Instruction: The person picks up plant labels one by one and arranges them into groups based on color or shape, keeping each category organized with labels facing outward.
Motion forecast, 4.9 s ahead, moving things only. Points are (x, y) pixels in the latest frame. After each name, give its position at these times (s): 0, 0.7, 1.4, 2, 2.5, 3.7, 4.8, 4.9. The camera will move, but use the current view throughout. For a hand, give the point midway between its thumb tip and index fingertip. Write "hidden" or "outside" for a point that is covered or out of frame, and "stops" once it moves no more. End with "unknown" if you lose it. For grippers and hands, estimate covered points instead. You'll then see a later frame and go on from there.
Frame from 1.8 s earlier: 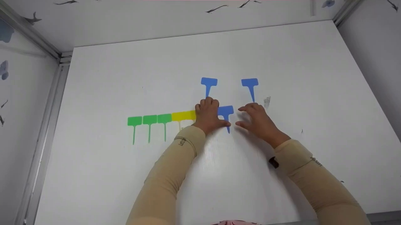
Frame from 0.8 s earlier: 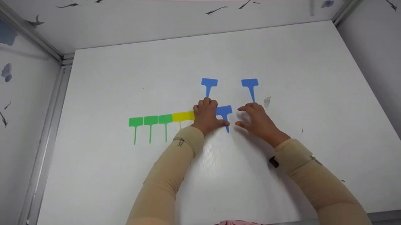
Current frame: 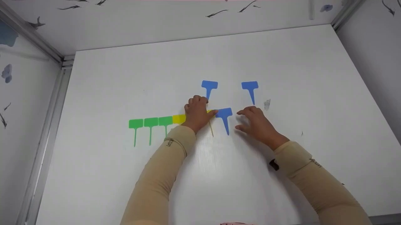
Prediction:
left hand: (216, 107) (219, 114) (230, 123) (232, 126) stops
right hand: (239, 122) (238, 120) (243, 115) (249, 106) (254, 97) (256, 92) stops

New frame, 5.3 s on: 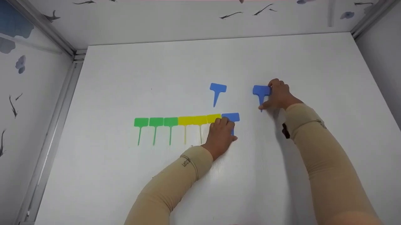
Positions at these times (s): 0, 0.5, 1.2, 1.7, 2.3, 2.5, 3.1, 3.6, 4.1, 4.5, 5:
blue T-shaped plant label: (261, 92) (264, 91) (268, 92) (267, 93) (265, 101) (263, 103) (258, 110) (253, 114) (251, 116) stops
right hand: (266, 98) (268, 96) (272, 94) (272, 96) (270, 104) (269, 106) (263, 113) (259, 117) (257, 119) stops

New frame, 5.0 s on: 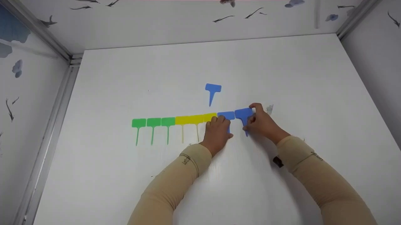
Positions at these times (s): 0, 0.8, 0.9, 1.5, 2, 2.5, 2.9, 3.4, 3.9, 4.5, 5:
left hand: (234, 130) (234, 130) (234, 130) (234, 130) (234, 130) (234, 130) (235, 130) (236, 130) (237, 129) (230, 122) (216, 106)

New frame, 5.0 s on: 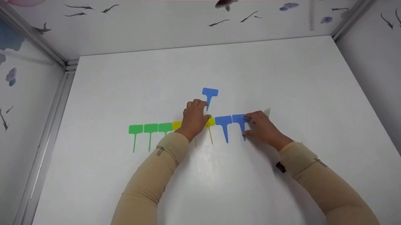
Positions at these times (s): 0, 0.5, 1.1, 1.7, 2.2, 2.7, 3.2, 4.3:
left hand: (213, 110) (207, 101) stops

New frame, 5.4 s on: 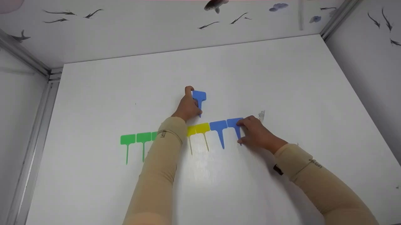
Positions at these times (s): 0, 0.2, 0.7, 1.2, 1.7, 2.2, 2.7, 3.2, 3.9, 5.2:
blue T-shaped plant label: (199, 97) (199, 97) (200, 96) (200, 95) (206, 98) (209, 100) (214, 103) (218, 105) (229, 109) (242, 115)
left hand: (201, 101) (201, 101) (200, 99) (201, 98) (206, 101) (210, 104) (215, 107) (218, 108) (228, 112) (242, 118)
right hand: (240, 133) (240, 133) (240, 133) (240, 133) (240, 132) (240, 132) (240, 131) (245, 130) (254, 129) (262, 130)

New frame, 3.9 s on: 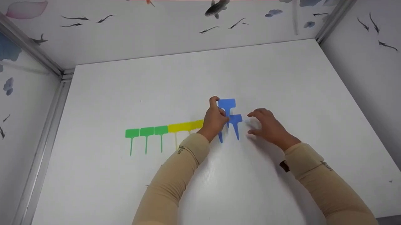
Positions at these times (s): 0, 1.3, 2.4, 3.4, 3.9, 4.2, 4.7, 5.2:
blue T-shaped plant label: (227, 105) (240, 112) (247, 115) (249, 117) stops
left hand: (227, 108) (239, 114) (247, 117) (248, 117) stops
right hand: (251, 125) (258, 125) (262, 126) (264, 126) stops

